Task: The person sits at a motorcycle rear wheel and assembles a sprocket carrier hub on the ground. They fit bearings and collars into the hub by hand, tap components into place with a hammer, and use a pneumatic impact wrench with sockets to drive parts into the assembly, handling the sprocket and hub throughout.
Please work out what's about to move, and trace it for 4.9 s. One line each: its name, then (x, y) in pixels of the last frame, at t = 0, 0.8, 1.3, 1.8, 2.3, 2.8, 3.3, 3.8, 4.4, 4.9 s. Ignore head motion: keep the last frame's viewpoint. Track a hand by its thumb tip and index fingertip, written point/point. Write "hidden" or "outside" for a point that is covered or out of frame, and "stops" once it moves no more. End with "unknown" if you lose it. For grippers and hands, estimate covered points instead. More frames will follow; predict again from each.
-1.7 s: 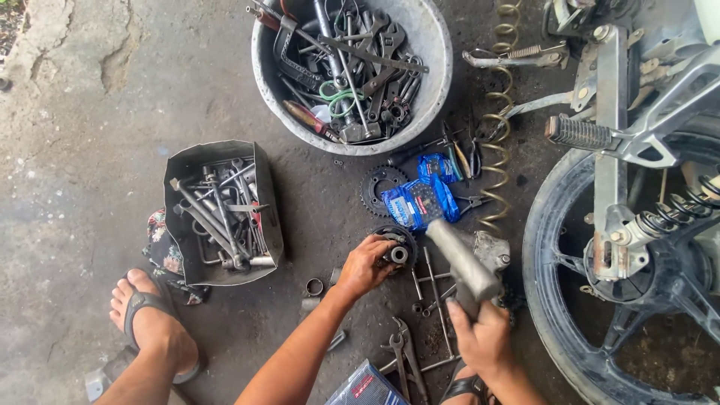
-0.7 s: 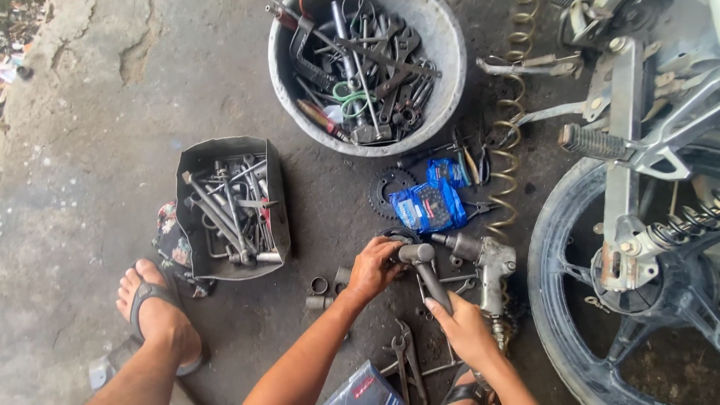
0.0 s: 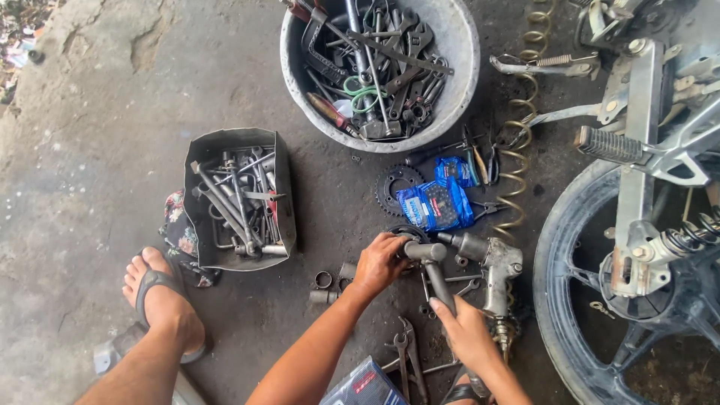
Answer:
metal hammer: (435, 276) (455, 268) (438, 273) (426, 277) (509, 286) (448, 270) (450, 270) (445, 268) (473, 271) (440, 276)
left hand: (407, 261)/(408, 237) (406, 262)/(408, 237) (410, 264)/(410, 238) (409, 265)/(411, 239) (408, 264)/(419, 240) (415, 264)/(410, 238) (414, 268)/(422, 244) stops
right hand: (435, 303)/(439, 318) (460, 302)/(458, 316) (443, 300)/(442, 320) (430, 299)/(434, 308) (494, 313)/(485, 303) (458, 303)/(449, 316) (457, 301)/(453, 320) (448, 294)/(451, 316) (472, 301)/(467, 324) (442, 300)/(443, 320)

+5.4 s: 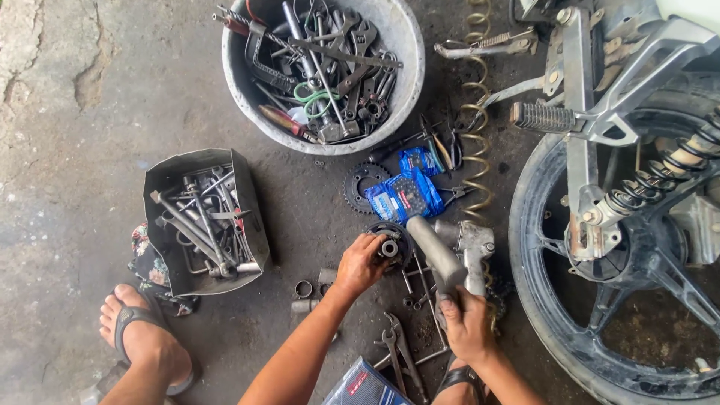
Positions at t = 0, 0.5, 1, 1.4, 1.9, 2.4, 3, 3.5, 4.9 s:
metal hammer: (443, 268) (421, 310) (411, 338) (406, 330) (410, 327) (412, 327) (414, 327) (414, 327) (435, 327)
large steel socket: (388, 249) (354, 240) (375, 332) stops
metal ring collar: (303, 289) (303, 289) (307, 279) (311, 270) (348, 214) stops
metal ring collar: (326, 290) (326, 290) (326, 290) (326, 290) (326, 290) (329, 283) (344, 274) (354, 277) (317, 233)
left hand: (386, 262)/(385, 235) (354, 254)/(348, 236) (310, 279)/(311, 272) (312, 287)/(313, 261) (323, 279)/(323, 268) (329, 286)/(329, 282) (340, 272)/(352, 268) (357, 291)/(361, 267) (389, 293)/(387, 284)
right hand: (446, 298)/(441, 305) (434, 335)/(435, 345) (425, 358)/(439, 358) (419, 349)/(434, 347) stops

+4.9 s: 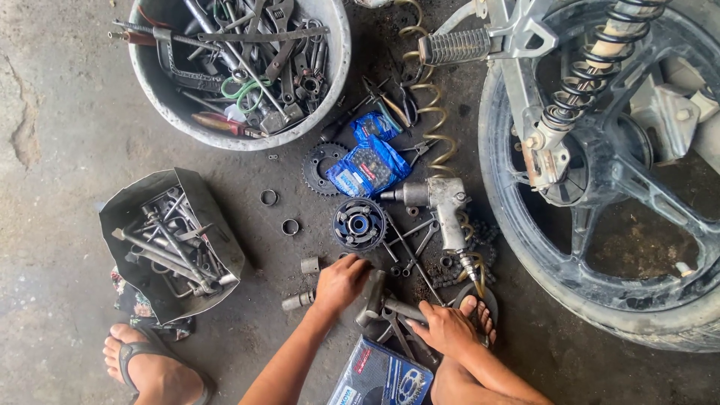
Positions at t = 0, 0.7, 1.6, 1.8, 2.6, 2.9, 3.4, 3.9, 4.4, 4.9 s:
metal hammer: (394, 306) (398, 336) stops
sprocket carrier hub: (359, 224) (359, 224) (363, 219) (364, 224) (397, 260) (402, 261) (400, 263) (398, 260) (392, 268) (356, 242)
small dark bearing: hidden (424, 291) (423, 286) (428, 277) (393, 267) (396, 268) (395, 268) (394, 266) (390, 271) (427, 292)
left hand: (369, 273)/(365, 264) (412, 287)/(406, 268) (375, 251)/(359, 191) (367, 234)/(355, 203) (343, 236)/(398, 238) (350, 238)/(402, 241) (357, 246)/(397, 245) (356, 246)/(394, 242) (350, 250)/(387, 246) (304, 229)/(351, 219)
right hand: (410, 322)/(426, 315) (422, 299)/(427, 286) (420, 296)/(416, 281) (428, 286)/(429, 268) (397, 278)/(394, 256) (398, 280)/(396, 260) (396, 281)/(391, 265) (396, 279)/(393, 261) (389, 281)/(387, 268) (419, 287)/(418, 272)

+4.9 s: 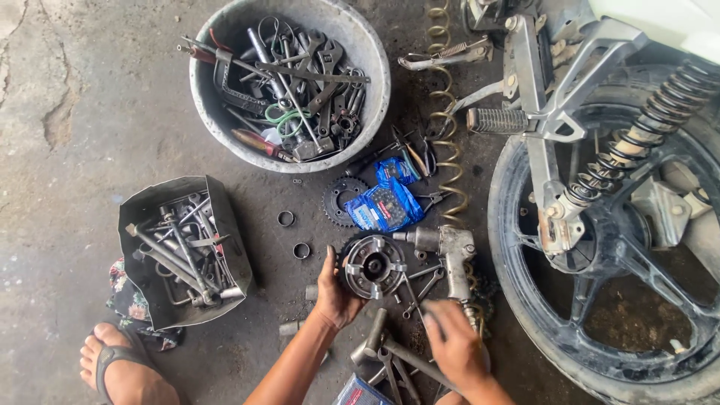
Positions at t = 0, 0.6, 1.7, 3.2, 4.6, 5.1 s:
metal hammer: (405, 354) (400, 345) (394, 305) (397, 309) (408, 305) (393, 314)
sprocket carrier hub: (372, 267) (364, 269) (383, 277) stops
left hand: (329, 246)/(372, 244) (329, 250)/(358, 249) (346, 259)/(375, 260) (342, 258)/(376, 260) stops
right hand: (427, 319)/(427, 304) (411, 362)/(413, 350) (415, 328)/(419, 298) (416, 330)/(417, 293) (426, 329)/(435, 294) (413, 330)/(420, 300)

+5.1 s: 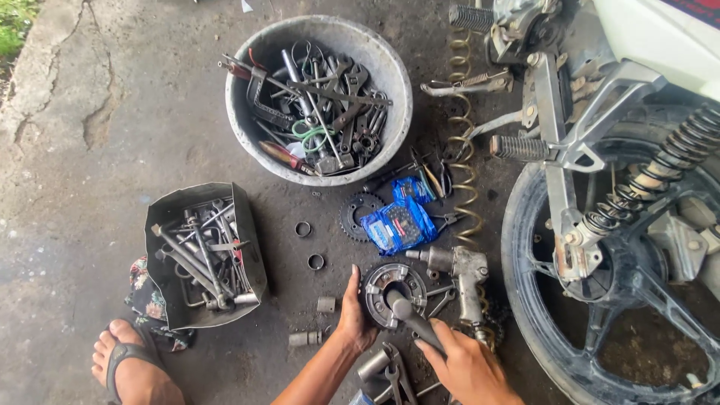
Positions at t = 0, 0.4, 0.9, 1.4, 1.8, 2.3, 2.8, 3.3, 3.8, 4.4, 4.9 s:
metal hammer: (415, 322) (430, 314) (452, 320) (423, 316) (437, 317) (435, 324) (438, 327) (443, 324) (447, 318) (399, 303) (399, 303)
sprocket carrier hub: (394, 295) (390, 296) (386, 292) (393, 295) (383, 286) (366, 280) stops
large steel socket: (374, 364) (374, 364) (374, 364) (374, 364) (374, 364) (374, 364) (371, 335) (368, 307) (366, 281) (369, 288) (370, 287)
left hand: (352, 270)/(394, 275) (350, 268)/(394, 273) (348, 264)/(395, 271) (350, 266)/(394, 272) (372, 272)/(380, 276) (374, 319)/(383, 287) (400, 386)/(398, 380) (375, 368)/(370, 353) (371, 292)/(363, 271) (369, 303)/(367, 276) (369, 302)/(368, 277)
right hand: (423, 346)/(431, 317) (431, 338)/(443, 324) (454, 349)/(459, 326) (429, 340)/(437, 316) (438, 340)/(434, 346) (435, 340)/(432, 351) (436, 342)/(439, 353) (440, 341)/(443, 352) (443, 336)/(445, 346) (401, 322)/(413, 313) (400, 318)/(411, 316)

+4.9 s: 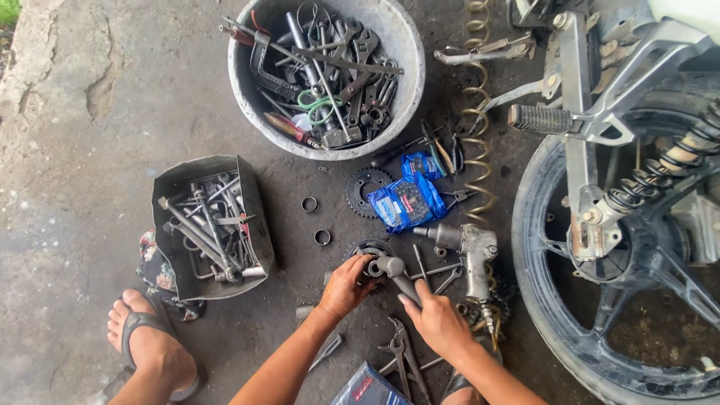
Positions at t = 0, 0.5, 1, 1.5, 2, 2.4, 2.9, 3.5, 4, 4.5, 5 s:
metal hammer: (404, 283) (430, 281) (419, 296) (420, 305) stops
sprocket carrier hub: (371, 263) (371, 263) (373, 260) (377, 258) (288, 201) (243, 198) (247, 206) (255, 206) (236, 206) (132, 219) (47, 231)
large steel socket: (374, 268) (326, 239) (330, 262) stops
small dark bearing: hidden hidden hidden (423, 343) (478, 303) (552, 375) hidden hidden hidden hidden hidden
blue sprocket kit package: (368, 389) (368, 389) (368, 389) (368, 389) (368, 389) (368, 389) outside outside outside stops
left hand: (373, 282)/(372, 257) (334, 243)/(320, 229) (388, 302)/(377, 236) (388, 291)/(375, 227) (276, 204)/(291, 181) (218, 207)/(238, 185) (224, 214)/(248, 190) (231, 213)/(257, 187) (207, 213)/(227, 182) (107, 241)/(114, 196) (22, 269)/(29, 216)
right hand: (404, 299)/(416, 297) (432, 299)/(442, 292) (421, 312)/(431, 304) (417, 341)/(421, 335) (466, 297)/(471, 298) (531, 387)/(526, 351) (347, 398)/(343, 381) outside/(284, 404) (302, 403)/(315, 392) (462, 284)/(475, 277) (351, 265)/(357, 258)

